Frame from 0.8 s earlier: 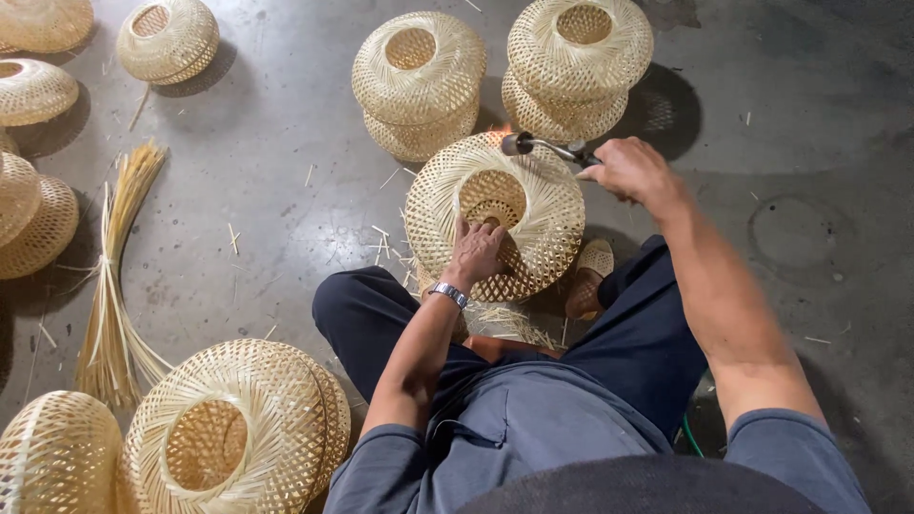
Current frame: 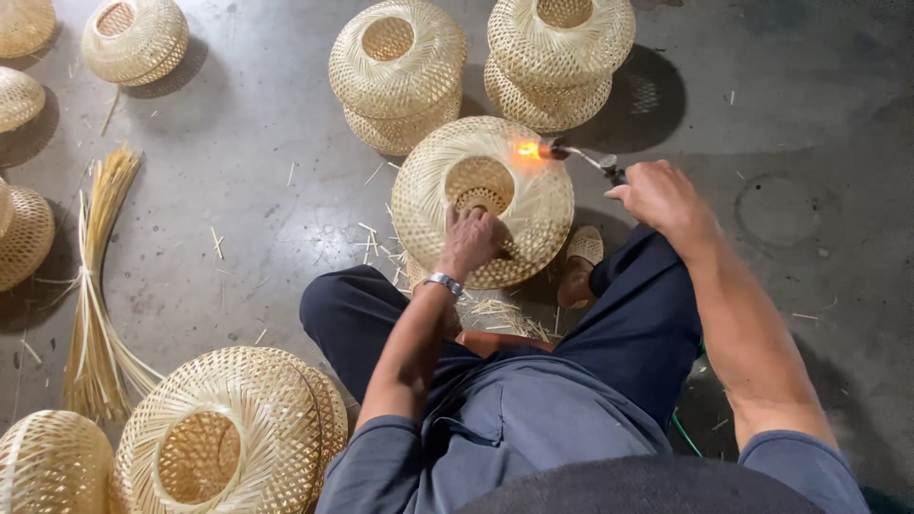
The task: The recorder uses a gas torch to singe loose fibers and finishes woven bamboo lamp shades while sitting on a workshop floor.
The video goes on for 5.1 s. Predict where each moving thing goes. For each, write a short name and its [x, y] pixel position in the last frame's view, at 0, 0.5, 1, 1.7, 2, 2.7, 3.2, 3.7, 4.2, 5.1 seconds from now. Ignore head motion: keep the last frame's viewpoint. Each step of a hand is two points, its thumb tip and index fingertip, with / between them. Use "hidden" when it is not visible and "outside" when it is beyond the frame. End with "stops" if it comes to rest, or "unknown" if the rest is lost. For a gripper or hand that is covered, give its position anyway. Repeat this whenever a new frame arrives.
woven bamboo lamp shade: [483, 201] [483, 199] [478, 203] [481, 198] [481, 199] [471, 203] [473, 204] [472, 200] [477, 198] [486, 166]
gas torch with green hose: [591, 160] [579, 174] [561, 166] [581, 184] [586, 186] [601, 181] [581, 197] [613, 219] [585, 266] [502, 186]
left hand: [495, 246]/[492, 218] [497, 245]/[487, 213] [484, 249]/[485, 213] [505, 244]/[492, 212] [499, 250]/[489, 212] [508, 241]/[492, 204] [508, 242]/[496, 212] [475, 251]/[449, 205] [422, 231]/[406, 246] [408, 230]/[423, 218]
right hand: [605, 195]/[630, 195] [602, 204]/[628, 200] [584, 191]/[610, 191] [608, 213]/[629, 212] [614, 215]/[638, 216] [618, 217]/[639, 216] [608, 228]/[629, 228] [642, 256]/[664, 259] [624, 299]/[635, 290] [525, 232]/[532, 215]

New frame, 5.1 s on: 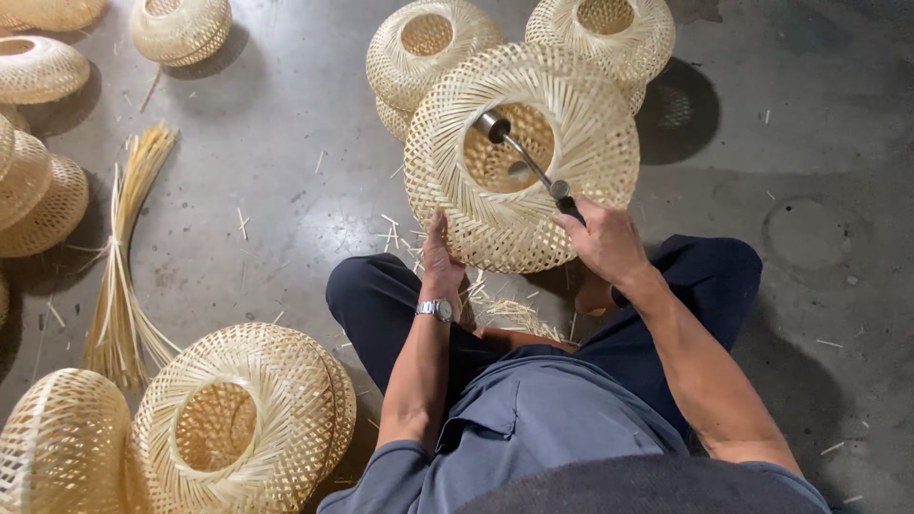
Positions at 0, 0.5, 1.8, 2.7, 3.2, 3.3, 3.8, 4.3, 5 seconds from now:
woven bamboo lamp shade: [521, 157] [520, 145] [489, 120] [503, 122] [500, 126] [500, 126] [509, 141] [536, 178] [544, 207]
gas torch with green hose: [540, 173] [554, 163] [569, 146] [586, 148] [582, 132] [577, 156] [563, 132] [569, 173] [577, 207]
left hand: [439, 214]/[453, 205] [442, 214]/[452, 201] [486, 220]/[413, 202] [435, 207]/[407, 179] [420, 213]/[400, 190] [422, 215]/[404, 193] [433, 215]/[420, 200] [443, 195]/[447, 188] [458, 202]/[445, 204]
right hand: [559, 220]/[567, 204] [575, 216]/[587, 196] [611, 135]/[622, 145] [632, 156]/[651, 150] [622, 169]/[639, 154] [618, 176]/[633, 161] [601, 175]/[631, 157] [599, 210]/[611, 196] [599, 237]/[612, 237]

